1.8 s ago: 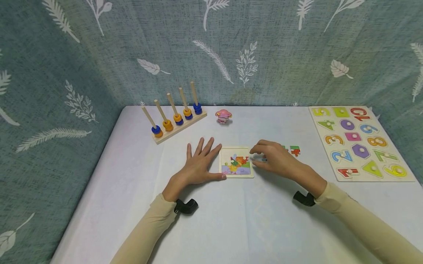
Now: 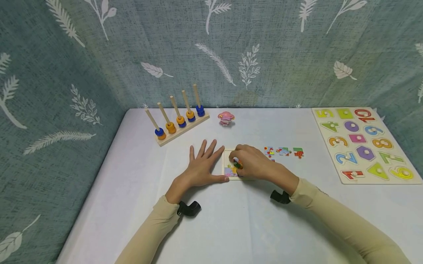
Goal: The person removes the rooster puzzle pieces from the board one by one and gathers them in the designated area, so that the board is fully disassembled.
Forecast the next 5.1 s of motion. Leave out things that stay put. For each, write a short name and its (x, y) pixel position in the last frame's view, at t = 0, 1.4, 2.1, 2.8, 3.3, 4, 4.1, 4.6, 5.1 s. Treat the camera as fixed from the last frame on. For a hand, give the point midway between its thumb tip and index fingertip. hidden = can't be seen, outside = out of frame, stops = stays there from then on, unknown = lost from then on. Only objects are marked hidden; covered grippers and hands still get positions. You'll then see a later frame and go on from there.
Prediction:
green and orange rooster body jigsaw piece: (237, 164) (237, 163) (236, 163) (236, 162) (246, 160) (265, 160) (268, 160) (278, 162) (285, 162)
right hand: (228, 166) (229, 164) (228, 165) (228, 164) (237, 162) (254, 162) (257, 162) (270, 163) (275, 164)

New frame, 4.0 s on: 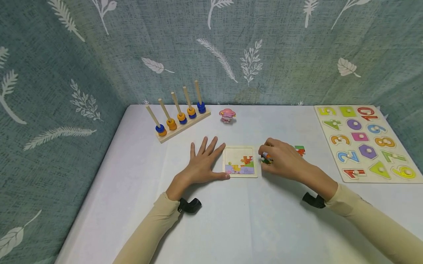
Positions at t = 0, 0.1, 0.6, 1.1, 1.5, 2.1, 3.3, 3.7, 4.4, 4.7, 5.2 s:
green and orange rooster body jigsaw piece: (266, 158) (269, 158) (280, 160) (287, 160) (287, 161) (287, 160) hidden hidden (287, 160) stops
right hand: (255, 160) (258, 160) (271, 161) (277, 163) (276, 163) (276, 162) (243, 159) (238, 163) stops

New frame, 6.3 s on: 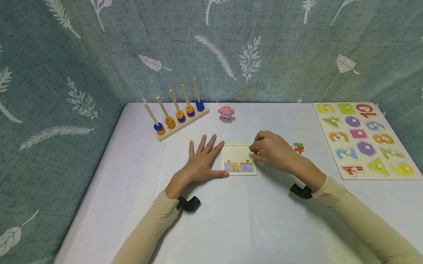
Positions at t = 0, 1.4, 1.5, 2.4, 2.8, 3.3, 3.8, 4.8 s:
red-orange rooster tail jigsaw piece: (257, 151) (292, 153) (294, 153) (303, 159) stops
right hand: (246, 155) (278, 156) (281, 157) (289, 163) (289, 164) (284, 161) (267, 157) (237, 159)

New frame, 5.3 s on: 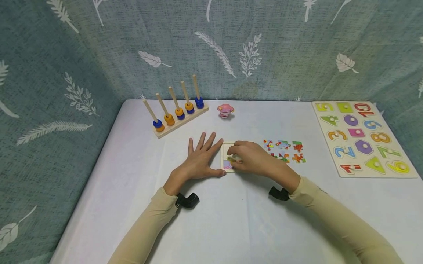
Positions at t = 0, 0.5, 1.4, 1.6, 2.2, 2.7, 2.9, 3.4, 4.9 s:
purple corner jigsaw piece with pink spot: (227, 164) (227, 163) (227, 163) (227, 163) (228, 164) (229, 162) (233, 161) (252, 163) (273, 172)
right hand: (225, 160) (219, 163) (219, 166) (219, 166) (219, 166) (220, 162) (224, 162) (242, 165) (264, 174)

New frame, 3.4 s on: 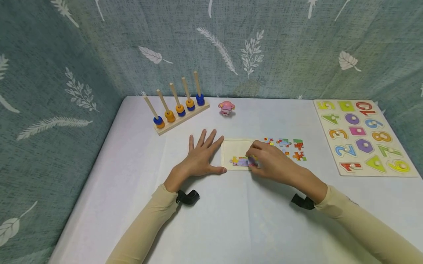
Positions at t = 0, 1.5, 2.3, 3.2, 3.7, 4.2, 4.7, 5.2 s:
purple corner jigsaw piece with pink spot: (253, 161) (274, 170) hidden hidden hidden hidden hidden hidden
right hand: (243, 163) (264, 172) (254, 166) (230, 161) (227, 163) stops

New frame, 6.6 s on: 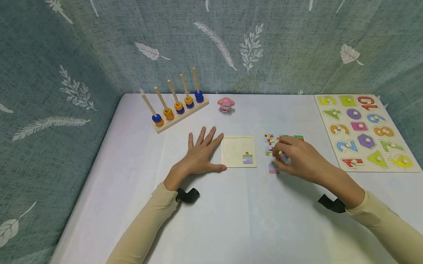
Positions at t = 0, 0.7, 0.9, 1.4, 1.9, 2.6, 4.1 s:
purple and yellow rooster feet jigsaw piece: (282, 156) (291, 165) (291, 167) (292, 168) (288, 167) hidden hidden
right hand: (271, 160) (280, 167) (281, 169) (281, 171) (272, 165) (254, 160) (239, 161)

